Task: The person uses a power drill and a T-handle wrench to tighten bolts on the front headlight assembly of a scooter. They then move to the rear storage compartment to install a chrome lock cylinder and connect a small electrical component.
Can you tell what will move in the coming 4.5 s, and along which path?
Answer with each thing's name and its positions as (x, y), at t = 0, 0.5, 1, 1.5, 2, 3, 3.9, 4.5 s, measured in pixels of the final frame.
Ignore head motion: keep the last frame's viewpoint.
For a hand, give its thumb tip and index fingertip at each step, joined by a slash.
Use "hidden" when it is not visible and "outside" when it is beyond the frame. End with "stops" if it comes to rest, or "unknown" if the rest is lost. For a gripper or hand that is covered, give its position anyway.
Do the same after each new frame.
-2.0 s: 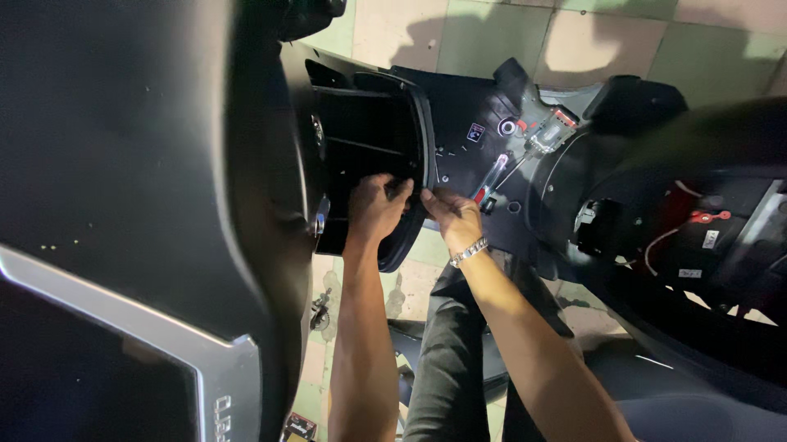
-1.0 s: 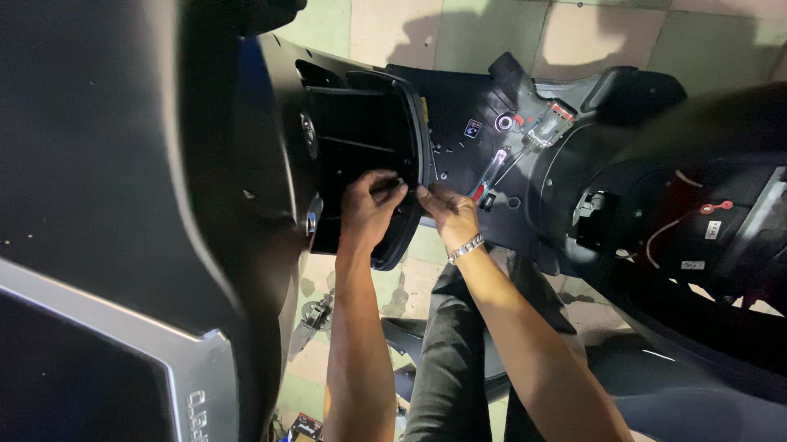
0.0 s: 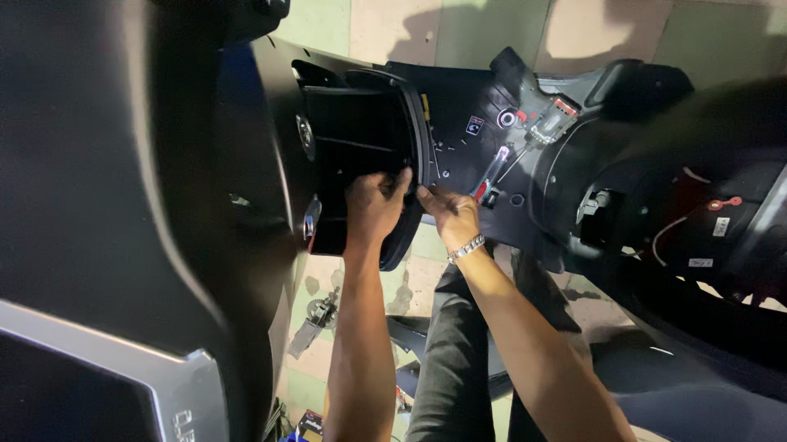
left hand: (411, 175)/(400, 191) (408, 179)/(399, 174) (407, 176)/(401, 177) (389, 173)/(386, 178) (406, 176)/(398, 188) (409, 185)/(398, 177) (381, 166)/(386, 177) (383, 164)/(395, 166)

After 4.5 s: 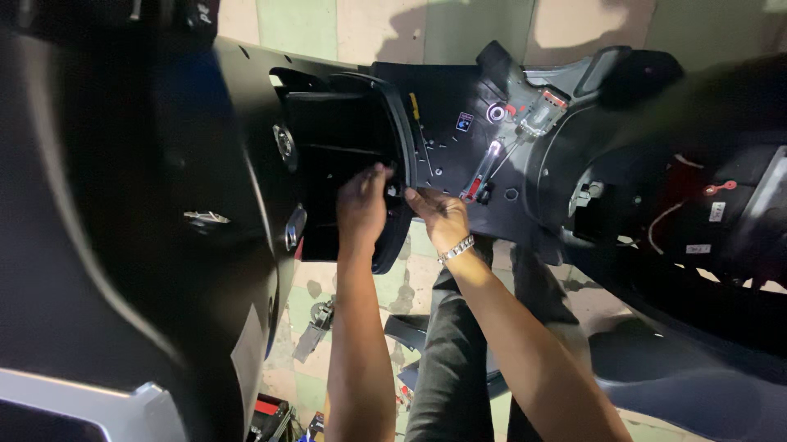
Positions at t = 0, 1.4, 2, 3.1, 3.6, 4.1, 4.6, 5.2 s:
left hand: (372, 167)/(385, 168) (395, 199)/(393, 177) (391, 180)/(385, 184) (386, 187)/(362, 175) (390, 201)/(392, 176) (389, 179)/(388, 190) (387, 174)/(380, 187) (391, 176)/(384, 200)
right hand: (409, 193)/(408, 196) (410, 192)/(408, 196) (412, 193)/(404, 185) (393, 205)/(392, 195) (405, 200)/(407, 195) stops

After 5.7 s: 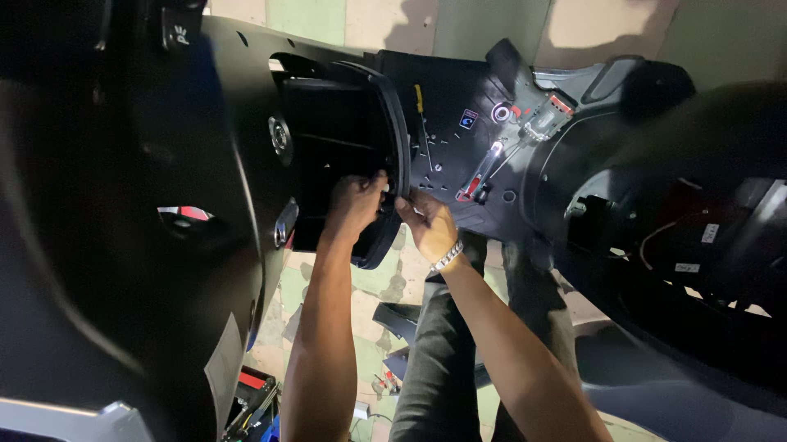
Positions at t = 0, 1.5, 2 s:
left hand: (385, 175)/(379, 192) (380, 166)/(379, 182) (399, 184)/(390, 170)

